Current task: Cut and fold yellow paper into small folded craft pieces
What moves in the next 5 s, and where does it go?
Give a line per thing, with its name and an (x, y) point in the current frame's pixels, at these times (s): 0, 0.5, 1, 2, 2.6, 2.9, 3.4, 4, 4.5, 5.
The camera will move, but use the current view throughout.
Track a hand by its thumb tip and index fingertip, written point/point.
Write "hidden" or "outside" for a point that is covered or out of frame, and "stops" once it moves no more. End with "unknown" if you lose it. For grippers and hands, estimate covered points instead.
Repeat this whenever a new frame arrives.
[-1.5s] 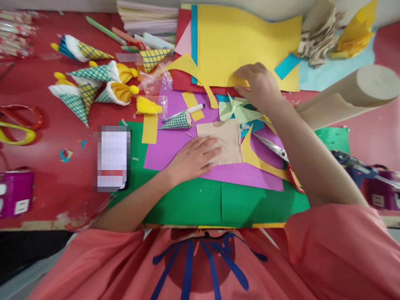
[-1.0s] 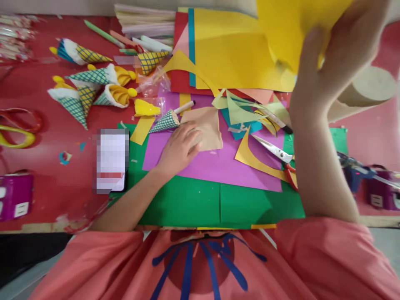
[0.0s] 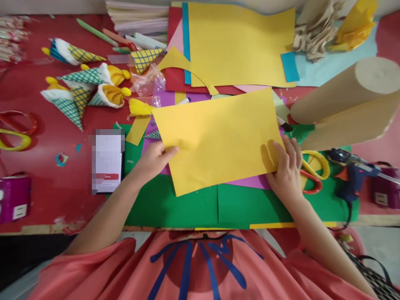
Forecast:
yellow paper sheet: (219, 140) (199, 123) (227, 142) (221, 140) (215, 138) stops
left hand: (182, 147)/(182, 149) (164, 132)/(165, 123) (188, 161)/(184, 149) (185, 188)/(187, 173) (190, 169)/(186, 157) (183, 163)/(182, 138) (205, 181)/(209, 160) (203, 180)/(208, 160) (201, 178)/(209, 161) (201, 175)/(208, 159)
right hand: (268, 165)/(275, 143) (278, 154)/(286, 135) (259, 177)/(253, 164) (266, 190)/(257, 186) (233, 184)/(224, 172) (228, 177)/(225, 158) (226, 176)/(224, 157) (225, 176)/(224, 157) (224, 180)/(223, 159) (222, 178)/(223, 158)

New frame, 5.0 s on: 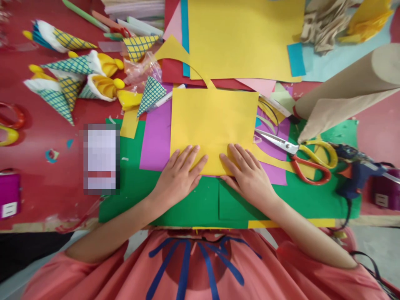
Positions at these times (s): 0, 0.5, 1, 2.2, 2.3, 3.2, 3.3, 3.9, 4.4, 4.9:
right hand: (221, 177)/(222, 156) (221, 178)/(222, 156) (222, 178)/(222, 157) (221, 185)/(219, 164) (223, 181)/(222, 159) (224, 176)/(223, 154) (224, 176)/(224, 154) (225, 174)/(224, 154) (213, 187)/(208, 174) (240, 187)/(238, 177)

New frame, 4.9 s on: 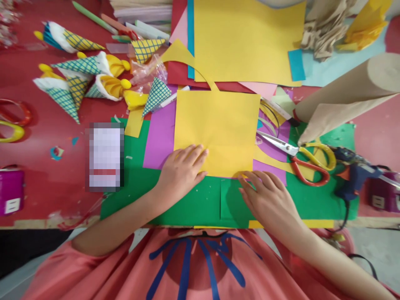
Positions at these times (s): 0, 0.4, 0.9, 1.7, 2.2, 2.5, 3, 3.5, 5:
yellow paper sheet: (216, 134) (215, 134) (215, 134) (211, 137) (227, 124) (259, 91) (232, 97) (246, 95) (177, 83)
left hand: (204, 169)/(207, 151) (205, 179)/(218, 173) (176, 188)/(186, 175) (168, 191)/(178, 174) (172, 175)/(177, 172) (182, 151)/(190, 170) (199, 128)/(199, 116) (208, 149)/(194, 111) (167, 130)/(164, 119)
right hand: (242, 187)/(239, 177) (245, 188)/(244, 179) (253, 190)/(250, 179) (261, 168)/(254, 154) (256, 145)/(252, 141) (288, 135)/(285, 123) (249, 134)/(242, 132) (260, 133)/(236, 131) (313, 164)/(311, 151)

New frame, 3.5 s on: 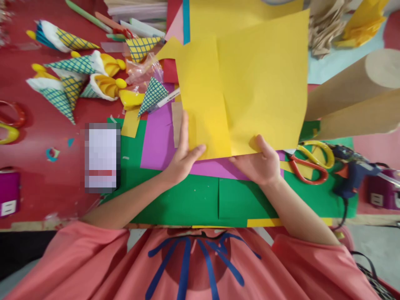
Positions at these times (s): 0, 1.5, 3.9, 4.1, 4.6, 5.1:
yellow paper sheet: (242, 93) (172, 82) (180, 107) stops
scissors with red and yellow handles: (300, 158) (300, 158) (251, 186) (251, 186) (250, 186) (247, 185)
left hand: (205, 149)/(190, 110) (163, 130)/(160, 118) (169, 140)/(167, 128) stops
right hand: (257, 131)/(233, 130) (311, 163)/(310, 149) (259, 198)/(237, 188) (257, 197)/(237, 187) (257, 197)/(236, 187) (252, 198)/(239, 191)

